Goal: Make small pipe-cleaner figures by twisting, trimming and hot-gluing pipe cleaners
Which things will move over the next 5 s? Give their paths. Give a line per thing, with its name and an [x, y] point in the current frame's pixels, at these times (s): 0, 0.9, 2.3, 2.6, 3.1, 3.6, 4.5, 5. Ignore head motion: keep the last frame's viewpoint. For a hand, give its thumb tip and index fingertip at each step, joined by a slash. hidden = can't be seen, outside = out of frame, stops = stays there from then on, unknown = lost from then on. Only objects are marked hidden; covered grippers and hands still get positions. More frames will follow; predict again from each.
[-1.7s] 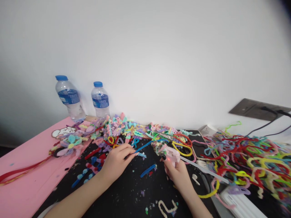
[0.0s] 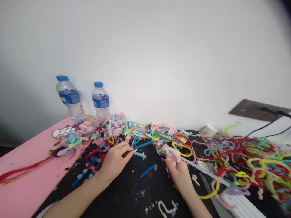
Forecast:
pink hot glue gun: [170, 152] [168, 155] [155, 154] stops
long blue pipe cleaner: [143, 145] [142, 143] [149, 157] [149, 157] [150, 157] [150, 157] [150, 159] [150, 160]
left hand: [134, 150]/[133, 154] [131, 147]/[131, 151] [138, 157]/[139, 159] [138, 156]/[138, 158] [137, 154]/[138, 157] [138, 154]/[137, 156] [138, 152]/[137, 155] [139, 151]/[136, 156]
right hand: [165, 158]/[166, 166] [165, 159]/[163, 159] [162, 163]/[158, 157] [162, 162]/[158, 159] [162, 163]/[159, 160] [162, 164]/[158, 159] [161, 166]/[156, 159] [161, 167]/[156, 162]

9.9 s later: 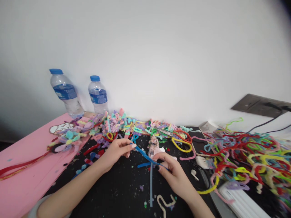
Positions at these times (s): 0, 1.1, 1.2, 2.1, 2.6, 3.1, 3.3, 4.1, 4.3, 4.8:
long blue pipe cleaner: [147, 157] [146, 158] [146, 158] [145, 159] [144, 158] [144, 158] [144, 158] [159, 140] stops
short blue pipe-cleaner piece: [144, 165] [144, 165] [144, 165] [144, 165] [144, 165] [144, 165] [144, 165] [144, 165] [144, 165] [141, 155]
right hand: [158, 165]/[154, 159] [159, 166]/[153, 161] [159, 166]/[153, 161] [157, 165]/[152, 162] [157, 167]/[152, 163] [156, 167]/[151, 164] [156, 167]/[151, 164] [172, 152]/[171, 148] [175, 151]/[174, 148] [173, 152]/[173, 149]

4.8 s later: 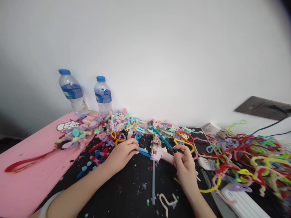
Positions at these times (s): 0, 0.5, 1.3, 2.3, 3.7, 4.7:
long blue pipe cleaner: [164, 140] [163, 140] [164, 141] [146, 160] [140, 171] [137, 160]
short blue pipe-cleaner piece: [145, 154] [141, 160] [142, 153] stops
left hand: [137, 150]/[140, 153] [137, 155]/[140, 153] [133, 138]/[135, 139] [135, 150]/[133, 150] [144, 162]/[145, 170] [142, 153]/[140, 163]
right hand: [175, 152]/[175, 149] [176, 151]/[175, 149] [175, 151]/[175, 148] [160, 161]/[159, 161] [161, 164]/[157, 166] [186, 146]/[183, 136]

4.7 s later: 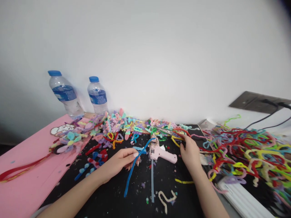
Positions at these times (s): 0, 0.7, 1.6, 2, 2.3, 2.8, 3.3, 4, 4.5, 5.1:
long blue pipe cleaner: [135, 160] [128, 147] [129, 146] [130, 153] [131, 157] [132, 156] [132, 160] [130, 169] [129, 166] [129, 169]
red and yellow scissors: [176, 135] [176, 134] [164, 156] [157, 160] [155, 161] [155, 161] [156, 161] [171, 145] [173, 137] [173, 138]
left hand: [139, 153]/[138, 162] [130, 142]/[129, 149] [130, 143]/[129, 149] [132, 148]/[131, 153] [134, 151]/[133, 156] [134, 150]/[136, 154] [135, 152]/[135, 155] [135, 151]/[133, 153] [135, 152]/[133, 153] [138, 159]/[141, 153]
right hand: [183, 143]/[180, 134] [180, 143]/[182, 138] [166, 162]/[165, 153] [162, 169]/[160, 161] [160, 170]/[159, 166] [159, 169]/[161, 167] [158, 168]/[160, 166] [169, 151]/[173, 150] [175, 142]/[177, 136] [181, 142]/[180, 141]

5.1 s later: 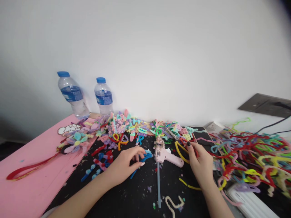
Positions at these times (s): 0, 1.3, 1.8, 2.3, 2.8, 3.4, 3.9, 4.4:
long blue pipe cleaner: [135, 172] [148, 160] [148, 163] [146, 163] [143, 161] [147, 164] [150, 164] [146, 164]
yellow pipe cleaner: [195, 188] [195, 188] [195, 188] [195, 188] [195, 188] [195, 188] [195, 188] [199, 193]
left hand: [144, 162]/[147, 155] [144, 162]/[152, 158] [145, 164]/[151, 158] [144, 156]/[148, 153] [137, 145]/[134, 153] [140, 162]/[140, 163] [142, 161]/[141, 162] [141, 153]/[141, 158]
right hand: [189, 145]/[186, 144] [190, 146]/[186, 150] [159, 166]/[153, 163] [157, 167]/[152, 165] [158, 167]/[153, 164] [158, 165]/[154, 165] [177, 159]/[180, 168] [213, 195]/[203, 190]

